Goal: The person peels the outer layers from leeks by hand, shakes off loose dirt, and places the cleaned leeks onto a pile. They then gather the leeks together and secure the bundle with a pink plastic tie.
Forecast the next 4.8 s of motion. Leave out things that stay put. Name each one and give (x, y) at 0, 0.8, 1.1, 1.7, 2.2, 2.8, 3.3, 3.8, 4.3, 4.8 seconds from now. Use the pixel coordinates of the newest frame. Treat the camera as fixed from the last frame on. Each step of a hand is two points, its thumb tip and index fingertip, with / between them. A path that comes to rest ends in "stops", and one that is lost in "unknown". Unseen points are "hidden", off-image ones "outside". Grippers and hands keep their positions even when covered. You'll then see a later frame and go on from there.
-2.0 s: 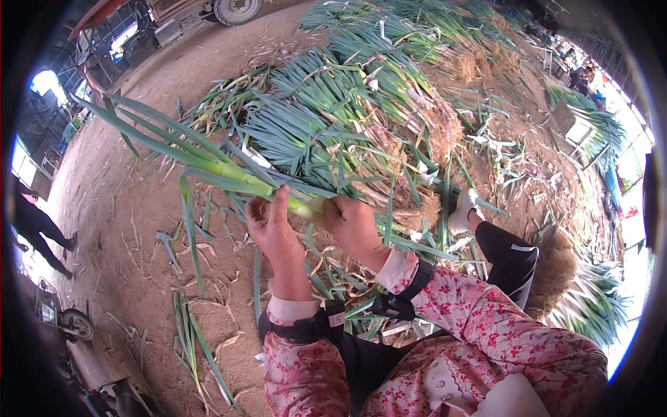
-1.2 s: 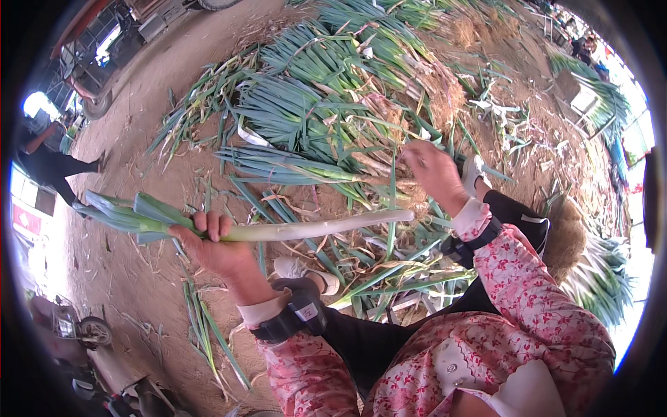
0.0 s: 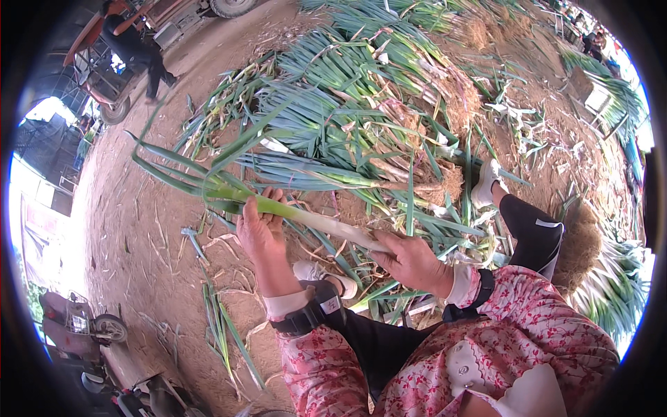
thick leek with long white stalk: (287, 212) (332, 206) (374, 161) (336, 196) (322, 211) (301, 215) (296, 225) (298, 222) (305, 230) (298, 246)
left hand: (244, 195)/(254, 190) (321, 202)/(324, 191) (387, 252)/(393, 240) (324, 183)/(337, 184) (282, 187)/(296, 185) (236, 195)/(253, 194) (239, 200)/(257, 199) (244, 193)/(261, 203) (242, 200)/(264, 209) (212, 226)/(240, 223)
right hand: (376, 257)/(376, 236) (376, 251)/(375, 261) (403, 206)/(408, 210) (390, 241)/(398, 227) (376, 212)/(380, 221) (470, 232)/(471, 236) (369, 246)/(371, 236) (366, 243)/(375, 235) (384, 207)/(386, 215) (449, 210)/(456, 209)

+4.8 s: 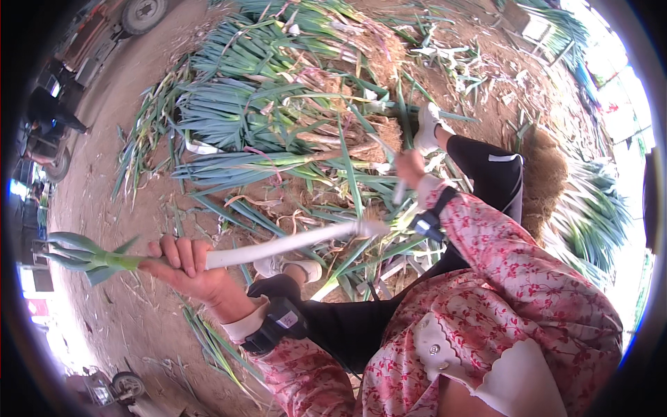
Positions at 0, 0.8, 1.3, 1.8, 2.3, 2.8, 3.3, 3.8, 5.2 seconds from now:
thick leek with long white stalk: (224, 257) (224, 239) (260, 204) (458, 128) (598, 221) hidden hidden hidden hidden
leek with blue-green leaves and bushy roots: (304, 158) (304, 158) (304, 158) (304, 158) (304, 158) (304, 158) (304, 158) (305, 177) (357, 182)
left hand: (141, 264)/(161, 253) (156, 224)/(178, 233) (220, 177)/(237, 187) (298, 172)/(311, 170) (280, 208)/(290, 210) (321, 225)/(325, 231) (292, 222)/(295, 225) (298, 225)/(300, 228) (362, 205)/(365, 200)
right hand: (389, 167)/(397, 164) (433, 224)/(438, 221) (283, 228)/(290, 213) (462, 106)/(444, 112) (608, 215)/(601, 219) (532, 137)/(528, 136) (368, 160)/(366, 153) (363, 180)/(363, 175) (430, 212)/(436, 200)

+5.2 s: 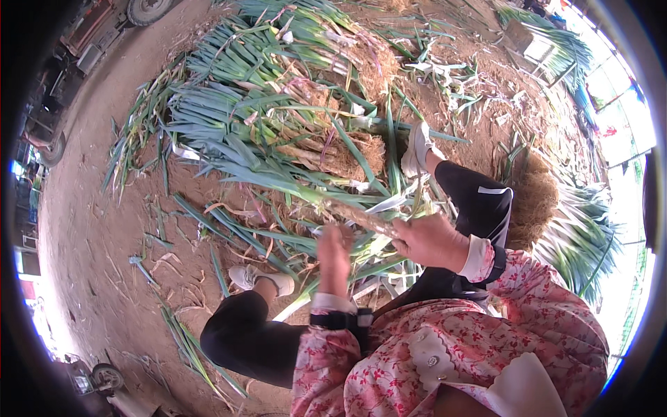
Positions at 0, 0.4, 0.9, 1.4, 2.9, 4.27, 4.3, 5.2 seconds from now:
leek with blue-green leaves and bushy roots: (328, 204) (315, 217) (317, 220) (299, 207) (292, 224) (305, 204) (307, 206) (291, 219)
left hand: (334, 226)/(338, 221) (294, 204)/(301, 207) (295, 218)/(298, 211) (392, 249)/(395, 246) (379, 245)/(381, 244) (376, 257)/(368, 256) (390, 267)/(380, 264) (336, 239)/(335, 239)
right hand: (399, 242)/(408, 229) (414, 260)/(399, 241) (408, 259)/(395, 237) (360, 241)/(357, 224) (373, 248)/(364, 262) (372, 243)/(372, 231) (372, 243)/(374, 232) (351, 245)/(348, 230)

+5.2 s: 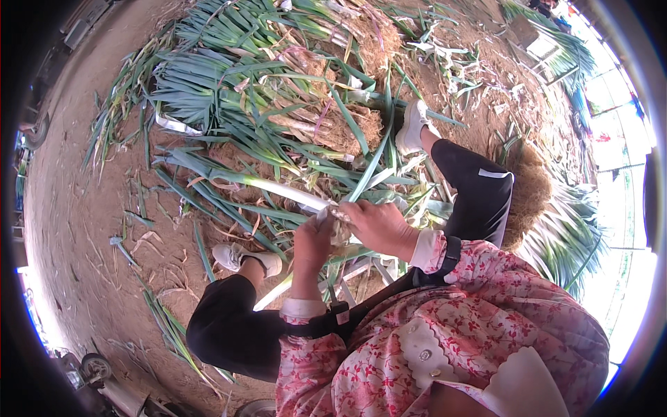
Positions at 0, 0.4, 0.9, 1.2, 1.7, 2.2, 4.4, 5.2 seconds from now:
leek with blue-green leaves and bushy roots: (287, 193) (288, 170) (265, 206) (258, 209) (282, 213) (273, 200) (577, 200) hidden
left hand: (336, 217)/(334, 217) (309, 216)/(312, 211) (265, 201)/(279, 204) (262, 203)/(277, 205) (273, 200)/(284, 203) (275, 196)/(281, 195) (289, 192)/(291, 187) (283, 200)/(293, 202)
right hand: (353, 224)/(350, 207) (359, 200)/(361, 189) (309, 199)/(307, 192) (311, 230)/(288, 221) (371, 250)/(380, 265) (385, 189)/(393, 182) (574, 252)/(580, 242) (535, 230)/(534, 229)

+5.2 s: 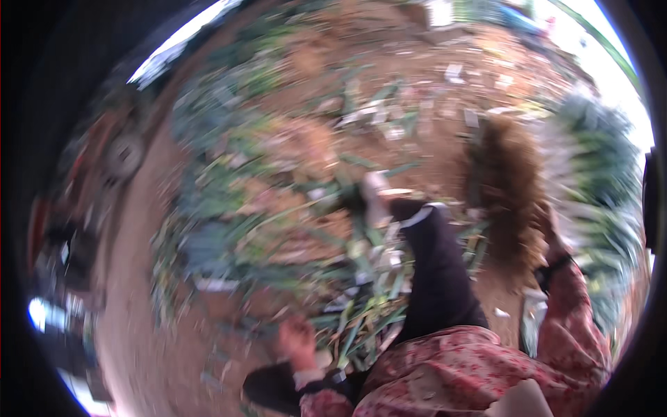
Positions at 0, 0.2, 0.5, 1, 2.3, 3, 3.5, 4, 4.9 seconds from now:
slender leek with bright green leaves: hidden hidden hidden (293, 287) (271, 309) (232, 350) (229, 346) (237, 340) (247, 337)
left hand: (284, 321)/(290, 320) (271, 325)/(276, 321) (231, 338)/(237, 331) (207, 367)/(210, 357) (225, 354)/(230, 349) (194, 354)/(195, 340) (196, 342)/(202, 335) (216, 327)/(222, 321) (228, 325)/(229, 322)
right hand: (535, 199)/(535, 197) (486, 175)/(485, 170) (352, 191)/(349, 188) (325, 276)/(330, 275) (300, 317)/(308, 323) (258, 340)/(267, 350) (309, 303)/(316, 299) (227, 339)/(230, 335) (236, 339)/(238, 331)

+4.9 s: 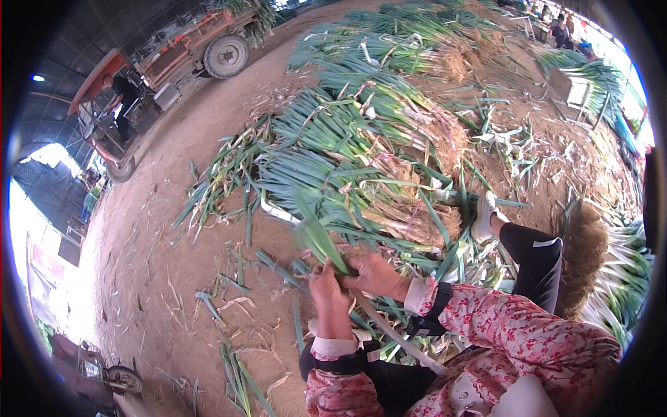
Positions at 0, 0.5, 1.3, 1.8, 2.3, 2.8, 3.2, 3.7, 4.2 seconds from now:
slender leek with bright green leaves: (349, 281) (345, 294) (313, 284) (312, 281) (310, 284) (304, 280) (306, 281) (308, 279) (309, 294)
left hand: (327, 258)/(329, 256) (306, 255)/(306, 251) (272, 267)/(282, 258) (273, 269)/(283, 257) (271, 273)/(278, 259) (273, 273)/(276, 257) (281, 276)/(288, 256) (283, 273)/(292, 257) (263, 281)/(275, 274)
right hand: (342, 279)/(345, 270) (354, 302)/(363, 295) (404, 283)/(412, 272) (345, 292)/(353, 287) (344, 290)/(350, 288) (343, 290)/(346, 288) (346, 301)/(345, 307) (340, 295)/(335, 303) (386, 307)/(390, 305)

